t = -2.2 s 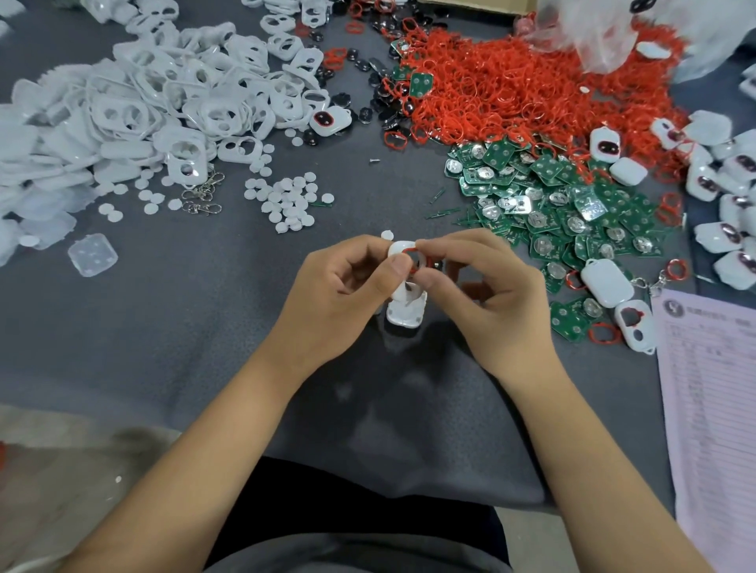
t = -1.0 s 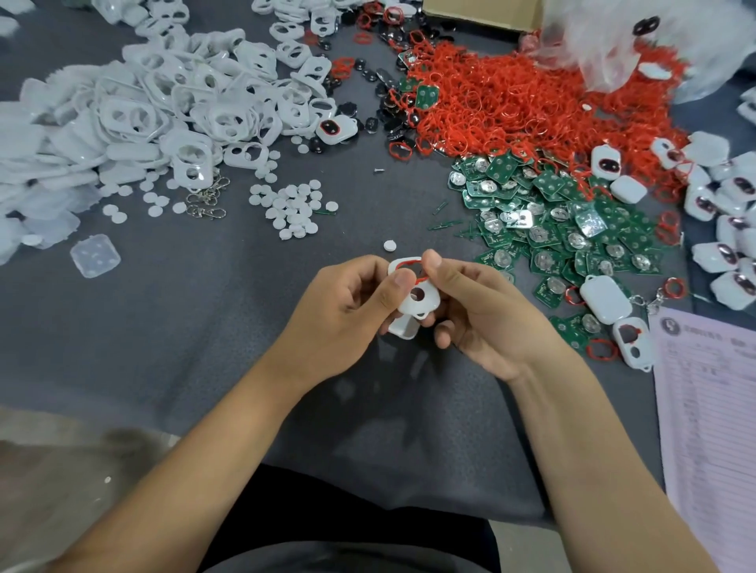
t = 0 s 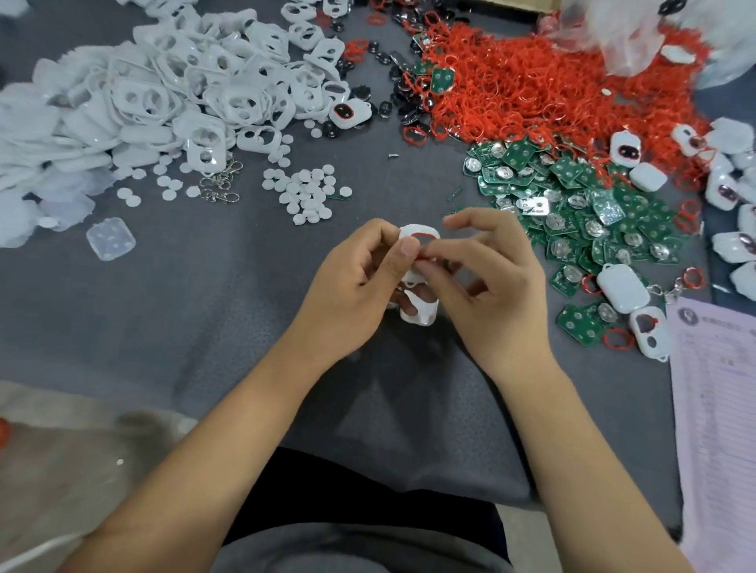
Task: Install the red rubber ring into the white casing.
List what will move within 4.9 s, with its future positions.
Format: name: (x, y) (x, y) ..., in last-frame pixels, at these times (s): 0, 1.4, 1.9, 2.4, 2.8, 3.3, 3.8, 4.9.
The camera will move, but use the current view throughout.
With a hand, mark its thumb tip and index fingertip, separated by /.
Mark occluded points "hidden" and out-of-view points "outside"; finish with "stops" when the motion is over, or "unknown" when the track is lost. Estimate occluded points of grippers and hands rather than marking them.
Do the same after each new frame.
white front casing with two holes: (417, 253) (418, 256) (418, 261) (419, 259) (422, 269) (431, 273) (431, 268) (439, 280)
red rubber ring: (423, 245) (425, 246) (423, 251) (424, 248) (427, 255) (431, 258) (427, 253) (433, 266)
left hand: (408, 239)/(412, 259) (401, 236)/(426, 256) (405, 241)/(421, 262) (410, 239)/(427, 256) (415, 245)/(434, 265) (435, 269)/(438, 274) (429, 256)/(445, 261) (437, 273)/(448, 278)
right hand: (427, 259)/(430, 250) (434, 260)/(441, 237) (433, 263)/(437, 241) (441, 257)/(438, 222) (448, 249)/(426, 269) (450, 251)/(437, 276) (448, 254)/(425, 264) (437, 261)/(452, 285)

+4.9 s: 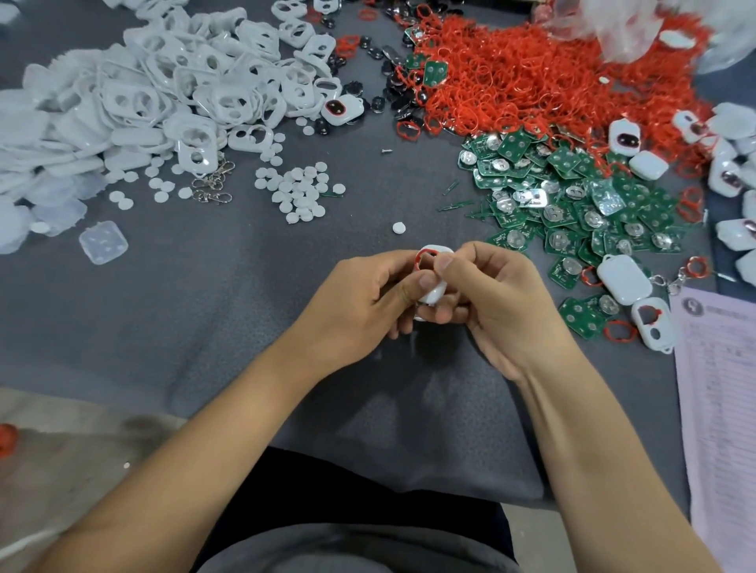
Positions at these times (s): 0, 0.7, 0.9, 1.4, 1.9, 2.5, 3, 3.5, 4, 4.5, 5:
white front casing with two holes: (433, 275) (416, 262) (398, 242) (372, 231) (380, 236) (392, 232) (392, 242) (392, 242) (394, 245) (395, 246) (403, 245)
red rubber ring: (428, 261) (419, 248) (401, 234) (369, 221) (381, 224) (394, 224) (397, 232) (394, 231) (396, 234) (397, 239) (406, 235)
black oval lens: hidden hidden (440, 258) (442, 256) (432, 244) (472, 241) (458, 242) (462, 233) (455, 244) (418, 254) (418, 259)
left hand: (431, 268)/(443, 272) (417, 255)/(421, 265) (399, 243)/(403, 244) (374, 228)/(373, 208) (401, 256)/(387, 209) (361, 227)/(399, 252) (397, 240)/(400, 227) (373, 227)/(391, 230) (375, 230)/(391, 235) (375, 230)/(392, 237) (391, 238)/(400, 238)
right hand: (432, 256)/(447, 280) (438, 247)/(424, 261) (475, 232)/(464, 245) (447, 261)/(446, 238) (450, 253)/(446, 231) (470, 245)/(452, 238) (456, 240)/(463, 225) (456, 241)/(461, 225) (461, 234)/(447, 234) (433, 267)/(432, 253) (438, 272)/(439, 266)

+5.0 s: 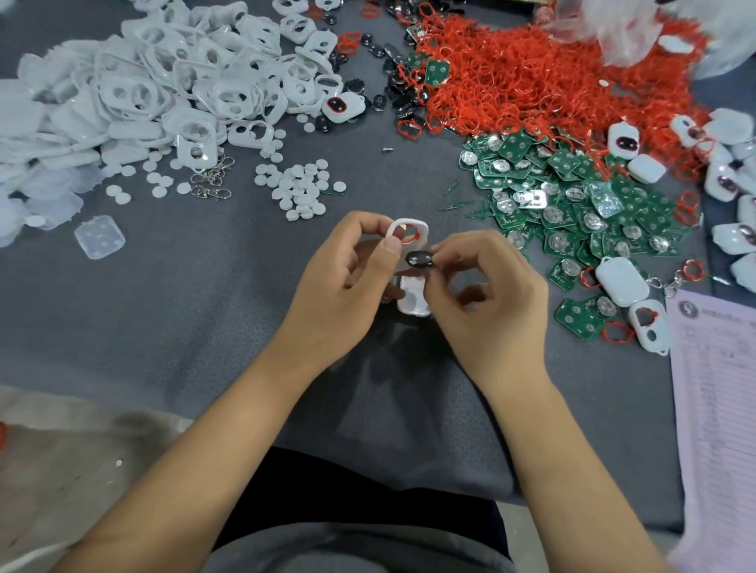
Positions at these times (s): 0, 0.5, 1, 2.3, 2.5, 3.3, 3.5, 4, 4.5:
white front casing with two holes: (404, 245) (419, 255) (418, 257) (416, 264) (414, 264) (409, 252) (417, 256) (409, 263) (359, 234)
red rubber ring: (408, 234) hidden hidden hidden hidden hidden hidden hidden (362, 223)
black oval lens: (419, 259) (424, 249) (420, 250) (418, 253) (418, 253) (415, 243) (421, 248) (414, 253) (361, 224)
left hand: (393, 237)/(401, 237) (408, 252)/(416, 236) (407, 259)/(416, 237) (411, 257)/(416, 250) (415, 259)/(422, 252) (403, 248)/(405, 236) (403, 244)/(410, 238) (408, 255)/(409, 250) (361, 225)/(376, 216)
right hand: (439, 271)/(440, 265) (438, 263)/(441, 256) (437, 255)/(435, 254) (434, 258)/(426, 251) (436, 257)/(429, 251) (427, 254)/(418, 245) (428, 254)/(419, 249) (424, 257)/(420, 251) (473, 228)/(458, 228)

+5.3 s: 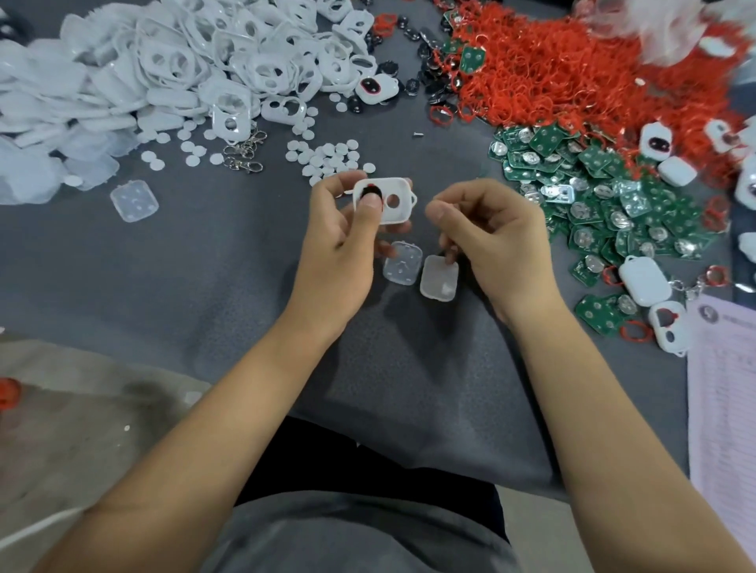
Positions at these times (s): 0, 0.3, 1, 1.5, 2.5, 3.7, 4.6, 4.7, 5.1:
white front casing with two holes: (384, 201) (389, 205) (399, 212) (399, 210) (405, 214) (400, 221) (408, 231) (407, 236) (401, 229)
black oval lens: (371, 196) (378, 206) (390, 214) (391, 211) (396, 214) (387, 220) (395, 229) (395, 235) (388, 229)
small white round button: (436, 203) (439, 200) (411, 213) (410, 214) (412, 215) (410, 222) (415, 230) stops
left hand: (370, 196)/(369, 184) (376, 205)/(383, 191) (390, 220)/(396, 202) (393, 218)/(401, 195) (398, 220)/(408, 197) (402, 218)/(406, 211) (405, 234)/(413, 224) (408, 235)/(409, 230) (401, 231)/(409, 231)
right hand: (434, 208)/(440, 206) (439, 204)/(435, 184) (423, 214)/(418, 206) (422, 210)/(415, 209) (421, 210)/(428, 213) (505, 190)/(486, 185) (568, 245)/(555, 240) (562, 245)/(552, 244) (530, 243)/(550, 239)

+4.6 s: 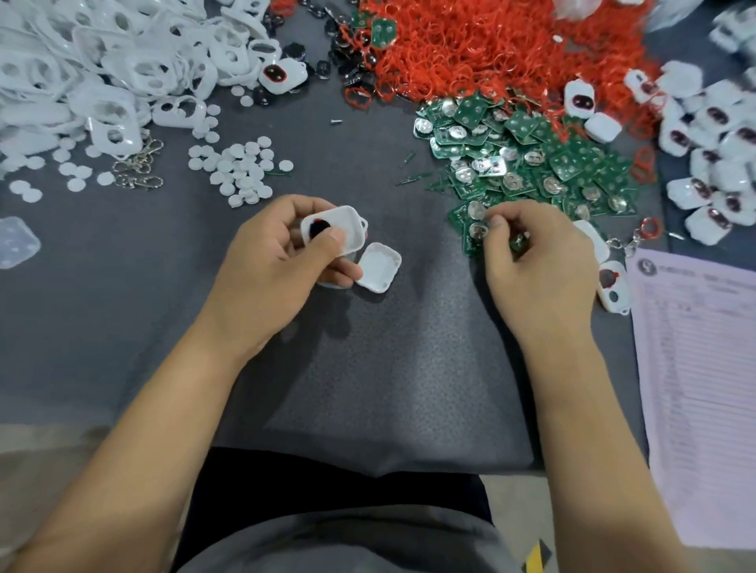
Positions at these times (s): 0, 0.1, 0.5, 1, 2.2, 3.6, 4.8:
white front casing with two holes: (334, 230) (335, 236) (328, 229) (337, 230) (329, 224) (310, 217) (326, 219)
black oval lens: (320, 230) (322, 236) (313, 231) (322, 228) (316, 221) (296, 211) (314, 216)
small white round button: (344, 228) (344, 228) (345, 228) (347, 228) hidden (329, 217) hidden
left hand: (332, 235)/(339, 223) (336, 235)/(337, 229) (327, 232)/(337, 230) (338, 230)/(348, 233) (302, 218)/(326, 215) (291, 207)/(324, 212) (312, 221)/(334, 213)
right hand: (503, 220)/(490, 216) (497, 221)/(488, 221) (465, 224)/(485, 216) (384, 229)/(381, 217) (344, 217)/(331, 232) (345, 217)/(345, 216) (343, 209)/(347, 217)

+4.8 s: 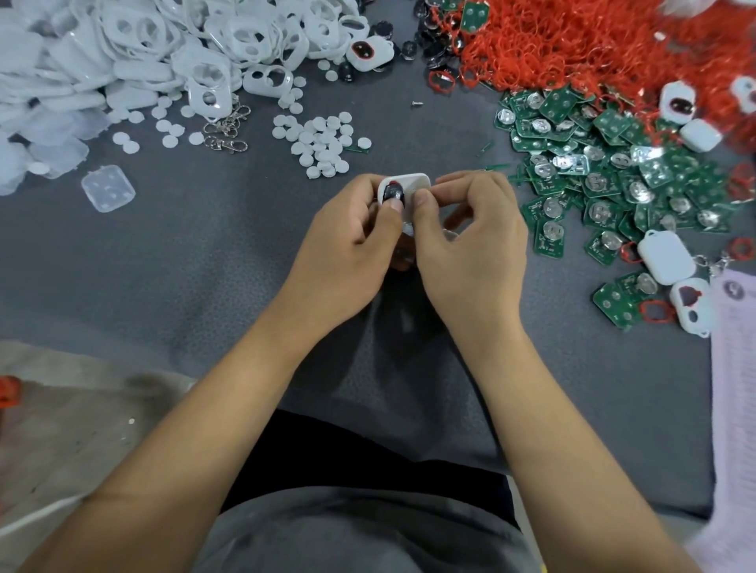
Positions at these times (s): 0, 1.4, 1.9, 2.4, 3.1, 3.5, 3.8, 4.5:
white front casing with two holes: (405, 198) (357, 179) (363, 179) (358, 179) (397, 200) stops
red rubber ring: hidden hidden (349, 183) (343, 182) (385, 201) (377, 193) (374, 197) hidden
black oval lens: (393, 194) (341, 177) (349, 182) (343, 181) (383, 200) (377, 194) (374, 198) (379, 194)
small white round button: hidden (368, 179) (374, 179) (369, 178) (407, 200) stops
white back cover: hidden (429, 258) (472, 234) stops
translucent plastic insert: (399, 244) (399, 244) (399, 244) (417, 206) (460, 190) (458, 186) (453, 183) (450, 188)
left hand: (392, 198)/(412, 193) (353, 176)/(380, 180) (321, 158)/(384, 178) (321, 157)/(383, 174) (370, 189)/(417, 193) (383, 202)/(411, 190) (393, 207)/(409, 195) (387, 202)/(412, 196)
right hand: (424, 190)/(427, 199) (447, 206)/(442, 204) (512, 211)/(488, 189) (444, 205)/(448, 208) (461, 178)/(466, 172) (459, 186)/(463, 170) (462, 178)/(459, 178) (469, 182)/(461, 173)

